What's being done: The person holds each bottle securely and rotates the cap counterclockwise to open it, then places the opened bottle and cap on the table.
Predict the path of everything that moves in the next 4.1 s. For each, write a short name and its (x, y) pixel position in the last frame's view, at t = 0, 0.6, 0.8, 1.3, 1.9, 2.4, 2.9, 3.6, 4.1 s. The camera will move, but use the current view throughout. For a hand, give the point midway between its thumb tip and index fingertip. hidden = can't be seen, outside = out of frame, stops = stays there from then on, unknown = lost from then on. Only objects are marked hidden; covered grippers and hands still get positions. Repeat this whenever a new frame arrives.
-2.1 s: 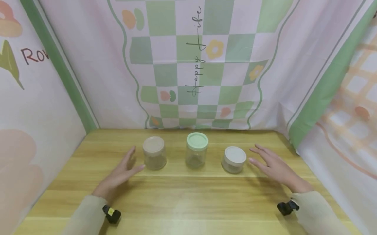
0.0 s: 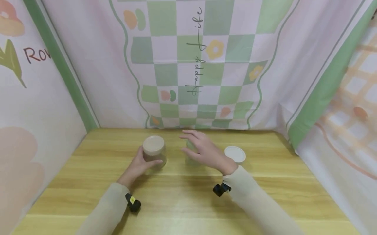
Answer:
right hand: (188, 143) (168, 147) (164, 147) (159, 144) stops

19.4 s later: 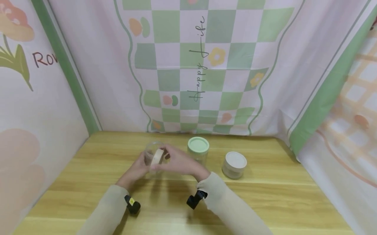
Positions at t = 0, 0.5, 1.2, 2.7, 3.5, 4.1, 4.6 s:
beige jar lid: (157, 160) (156, 177) (156, 188) (152, 188) (151, 183) stops
left hand: (162, 157) (163, 157) (163, 157) (163, 157) (161, 150) (176, 143) (195, 149)
right hand: (162, 158) (164, 176) (163, 186) (163, 189) (181, 169) (203, 149) (212, 146)

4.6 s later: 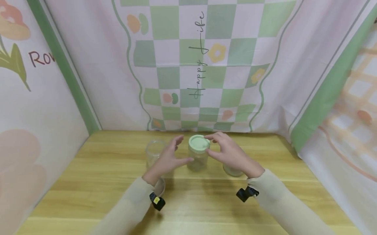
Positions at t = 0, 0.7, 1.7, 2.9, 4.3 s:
left hand: (196, 147) (205, 151) stops
right hand: (213, 144) (211, 144) (205, 142) stops

